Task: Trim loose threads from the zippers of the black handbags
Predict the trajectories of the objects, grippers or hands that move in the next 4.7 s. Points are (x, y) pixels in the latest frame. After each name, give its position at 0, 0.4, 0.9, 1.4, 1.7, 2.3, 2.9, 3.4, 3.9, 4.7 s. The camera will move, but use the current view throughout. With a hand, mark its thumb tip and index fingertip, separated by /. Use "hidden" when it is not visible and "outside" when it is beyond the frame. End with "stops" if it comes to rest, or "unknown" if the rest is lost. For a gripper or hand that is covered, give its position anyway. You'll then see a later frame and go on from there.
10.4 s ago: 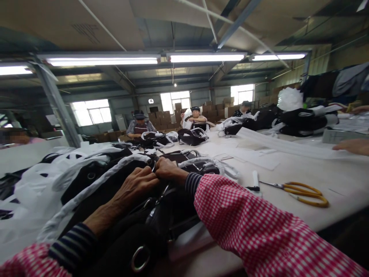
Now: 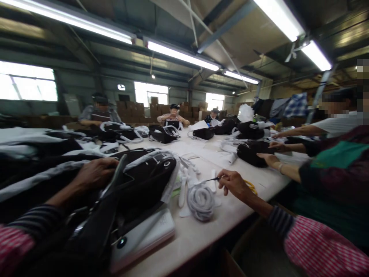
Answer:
black handbag with white-wrapped handles: (112, 200) (116, 205) (102, 211) (105, 215) (103, 215) (106, 217) (103, 220) (105, 218) (96, 225) (98, 223)
coiled white-wrapped strap: (201, 202) (182, 156) (145, 178) (152, 182) (149, 181) (140, 178) (141, 179) (149, 179) (147, 185) (143, 187)
left hand: (114, 166)/(118, 168) (114, 167)/(115, 171) (106, 165)/(109, 166) (109, 166)/(112, 168) (108, 167)/(111, 170) (111, 170)/(113, 172) (107, 171)/(107, 173) (108, 167)/(110, 169) (110, 167)/(107, 171) (112, 165)/(110, 170)
right hand: (219, 180)/(216, 179) (165, 135)/(160, 136) (120, 171)/(116, 176) (128, 175)/(122, 178) (121, 175)/(120, 179) (105, 160)/(106, 164) (110, 175)/(112, 175) (116, 178)/(123, 177) (117, 177)/(119, 179) (113, 176)/(117, 178)

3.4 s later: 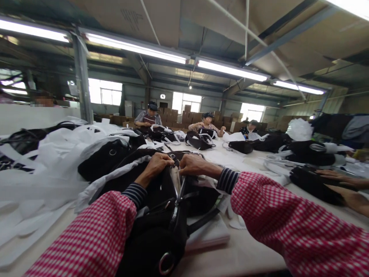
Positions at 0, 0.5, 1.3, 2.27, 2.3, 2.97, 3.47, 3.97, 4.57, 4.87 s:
coiled white-wrapped strap: (206, 182) (204, 187) (200, 187) (200, 185) (200, 184) (193, 184) (195, 184) (199, 182) stops
right hand: (181, 173)/(185, 174) (182, 173)/(182, 175) (179, 171)/(180, 173) (176, 166)/(179, 169) (176, 166)/(179, 169) (171, 169)/(172, 167) (175, 164)/(176, 165) (177, 164)/(179, 165) (199, 158)/(201, 160) (185, 147)/(188, 148)

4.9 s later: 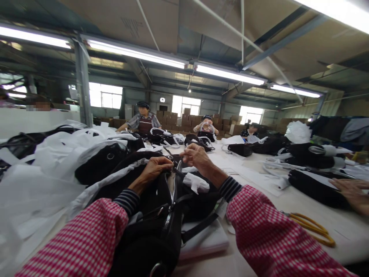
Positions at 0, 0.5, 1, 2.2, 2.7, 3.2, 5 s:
black handbag with white-wrapped handles: (167, 208) (166, 208) (164, 203) (167, 204) (167, 209) (166, 207) (150, 213)
coiled white-wrapped strap: (196, 183) (195, 184) (192, 184) (196, 185) (196, 186) (197, 188) (168, 178)
left hand: (175, 165)/(173, 167) (174, 165)/(172, 168) (176, 167)/(173, 170) (178, 168)/(176, 166) (177, 189)/(174, 170) unknown
right hand: (183, 150)/(186, 151) (174, 162)/(176, 165) (172, 166)/(177, 168) (184, 162)/(185, 164) (205, 193)/(194, 184) (200, 198)/(199, 189) (176, 179)/(183, 186)

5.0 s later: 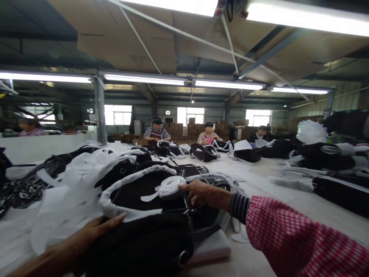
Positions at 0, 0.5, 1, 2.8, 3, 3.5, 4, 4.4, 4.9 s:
black handbag with white-wrapped handles: (156, 219) (151, 206) (166, 125) hidden hidden hidden hidden hidden hidden
coiled white-wrapped strap: (171, 187) (182, 187) (181, 117) hidden hidden hidden hidden hidden hidden
black handbag with white-wrapped handles: hidden hidden (183, 195) (147, 211) (145, 212) (146, 210) (150, 203) (154, 213) (168, 204)
right hand: (177, 188)/(185, 194) (196, 204)/(194, 197) (188, 124)/(188, 127) (205, 238)/(205, 228) (207, 239)/(210, 234) (209, 209)/(214, 214) (215, 230)/(221, 234) (205, 225)/(212, 228) (214, 185)/(213, 175)

